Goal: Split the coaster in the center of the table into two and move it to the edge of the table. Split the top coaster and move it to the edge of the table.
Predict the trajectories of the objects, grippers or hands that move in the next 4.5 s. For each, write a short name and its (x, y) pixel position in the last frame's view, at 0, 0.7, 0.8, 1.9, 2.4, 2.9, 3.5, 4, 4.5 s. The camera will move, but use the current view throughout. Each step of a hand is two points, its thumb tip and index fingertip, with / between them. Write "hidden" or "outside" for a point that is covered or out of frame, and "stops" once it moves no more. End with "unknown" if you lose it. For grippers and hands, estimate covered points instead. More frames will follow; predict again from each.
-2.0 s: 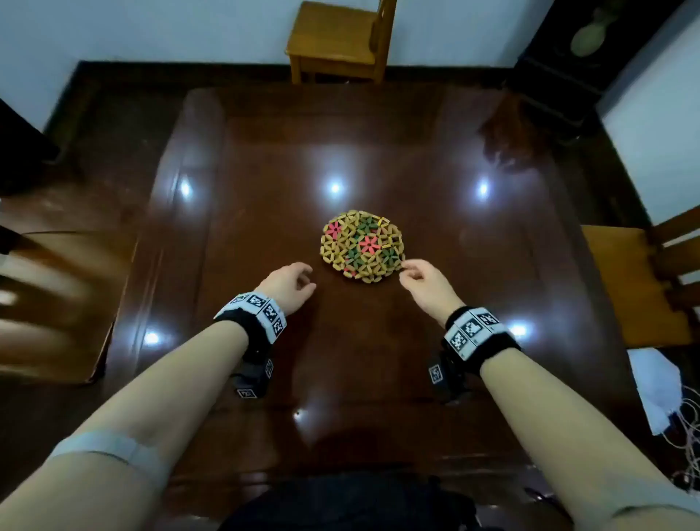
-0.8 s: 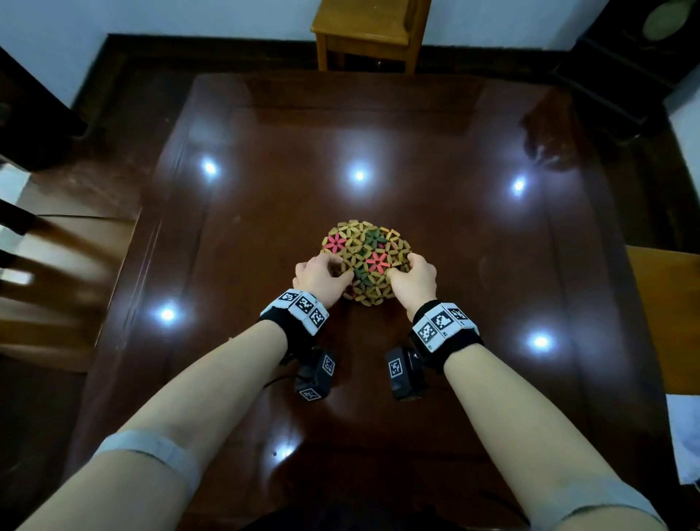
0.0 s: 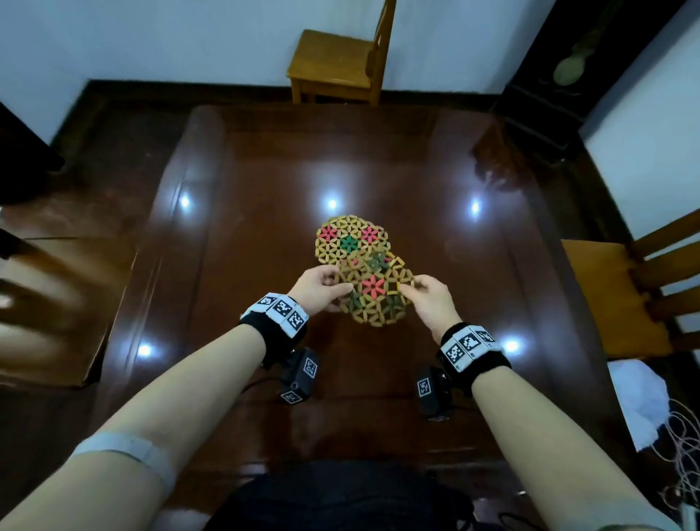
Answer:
round wooden coaster with pink center and green flowers: (373, 287) (357, 411) (363, 406) (366, 409) (368, 409) (373, 408) stops
left hand: (351, 286)/(343, 274) (330, 412)/(319, 397) (333, 407)/(323, 391) (348, 430)/(353, 386) (351, 431)/(355, 387) (354, 430)/(361, 388) (353, 414)/(359, 381) (267, 389)/(276, 385) (79, 397)/(98, 395)
right hand: (399, 284)/(397, 285) (384, 416)/(392, 404) (390, 410)/(396, 396) (393, 428)/(394, 388) (396, 427)/(396, 387) (399, 429)/(401, 387) (406, 418)/(405, 385) (413, 410)/(404, 390) (229, 411)/(224, 397)

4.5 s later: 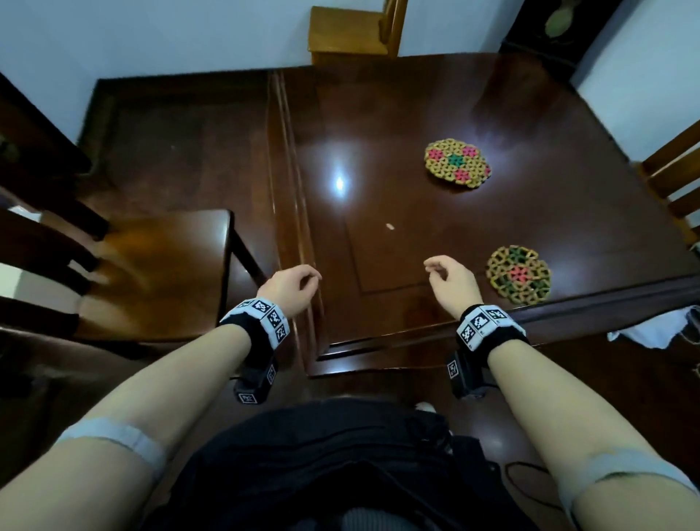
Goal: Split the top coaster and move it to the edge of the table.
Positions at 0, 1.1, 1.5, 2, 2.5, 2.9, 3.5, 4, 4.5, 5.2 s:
wooden coaster with green center and pink flowers: (455, 161) (455, 161) (455, 161) (455, 161) (459, 158) (472, 135) (372, 172) (341, 174) (338, 169) (329, 168)
left hand: (317, 277)/(323, 280) (372, 179)/(380, 185) (375, 170)/(384, 168) (431, 145)/(431, 138) (436, 156)/(451, 144) (449, 117)/(439, 141) (372, 149)/(370, 153) (334, 156)/(344, 152) (324, 159)/(357, 152) (316, 154)/(349, 148)
right hand: (434, 273)/(423, 266) (427, 227)/(419, 217) (420, 240)/(419, 235) (443, 197)/(453, 200) (462, 163)/(451, 168) (465, 134)/(458, 141) (376, 182)/(381, 189) (336, 186)/(345, 195) (328, 181)/(360, 180) (313, 181)/(350, 182)

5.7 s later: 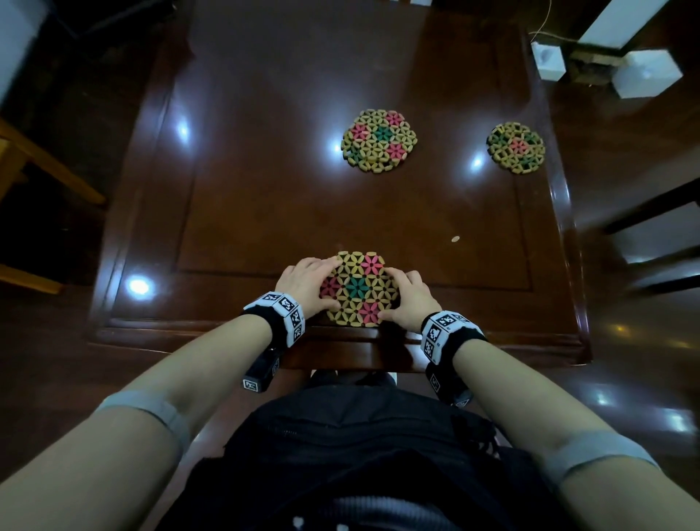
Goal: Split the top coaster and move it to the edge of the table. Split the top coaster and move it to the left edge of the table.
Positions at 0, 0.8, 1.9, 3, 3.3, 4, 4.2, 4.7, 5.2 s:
wooden coaster with green center and pink flowers: (383, 135) (383, 135) (388, 129) (270, 191) (226, 196) (45, 187) (36, 172) (111, 105) (187, 87)
left hand: (341, 302)/(340, 256) (337, 276)/(329, 238) (371, 164)/(365, 139) (248, 190)/(239, 178) (199, 195)/(195, 181) (26, 199)/(36, 164) (15, 185)/(28, 150) (80, 86)/(99, 86) (177, 60)/(186, 70)
right hand: (378, 314)/(385, 269) (383, 290)/(404, 250) (401, 127)/(400, 129) (295, 198)/(293, 194) (245, 202)/(253, 197) (65, 189)/(67, 205) (52, 177)/(55, 187) (127, 124)/(148, 130) (198, 105)/(212, 110)

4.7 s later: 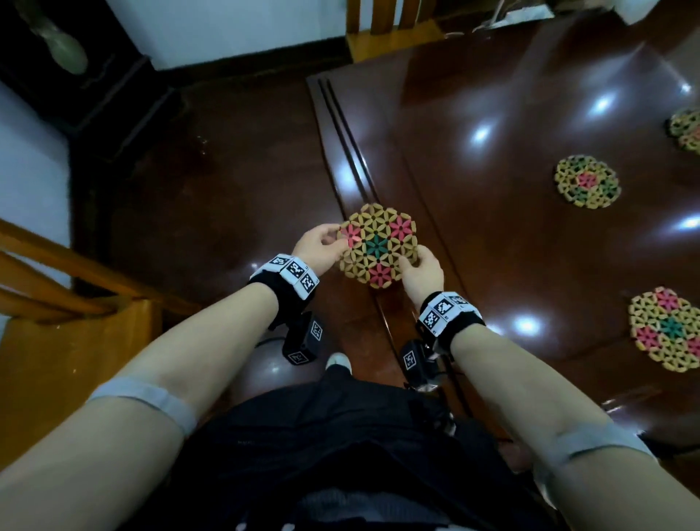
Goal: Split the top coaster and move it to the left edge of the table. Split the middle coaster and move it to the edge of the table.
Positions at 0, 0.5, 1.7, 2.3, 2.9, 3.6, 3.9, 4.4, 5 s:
wooden coaster with green center and pink flowers: (377, 245) (412, 192) (418, 200) (414, 201) stops
round wooden coaster with pink center and green flowers: (587, 181) (587, 181) (587, 181) (587, 181) (587, 181) (587, 181) (584, 182) (522, 193) (472, 138)
left hand: (352, 240)/(344, 230) (389, 173)/(389, 178) (393, 196)/(422, 185) (394, 192)/(420, 185) (394, 193)/(419, 186) (515, 146)/(519, 155) (532, 155)/(536, 157) (511, 186)/(526, 160) (467, 116)/(477, 109)
right hand: (402, 259)/(406, 254) (440, 211)/(442, 208) (403, 228)/(447, 219) (398, 227)/(442, 219) (399, 226)/(440, 218) (552, 194)/(568, 197) (555, 191)/(571, 190) (536, 192)/(561, 202) (481, 139)/(479, 139)

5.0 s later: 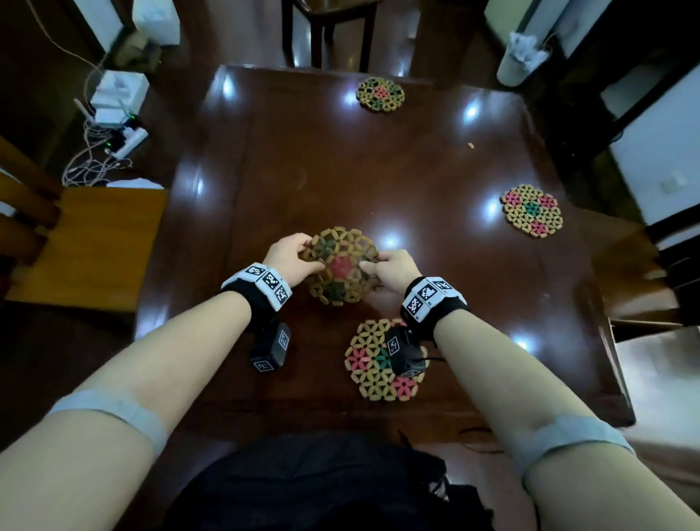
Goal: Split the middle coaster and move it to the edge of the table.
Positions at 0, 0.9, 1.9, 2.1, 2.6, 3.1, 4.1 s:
round wooden coaster with pink center and green flowers: (341, 266) (150, 291) (176, 213) (187, 199) (219, 200) (241, 194) (230, 186)
left hand: (326, 265)/(317, 248) (117, 282)/(116, 269) (164, 189)/(179, 178) (179, 174)/(195, 159) (217, 174)/(234, 153) (247, 173)/(266, 163) (234, 173)/(259, 181)
right hand: (358, 264)/(361, 268) (168, 281)/(179, 287) (184, 231)/(198, 228) (192, 214)/(209, 214) (224, 221)/(240, 221) (246, 213)/(249, 214) (218, 207)/(257, 203)

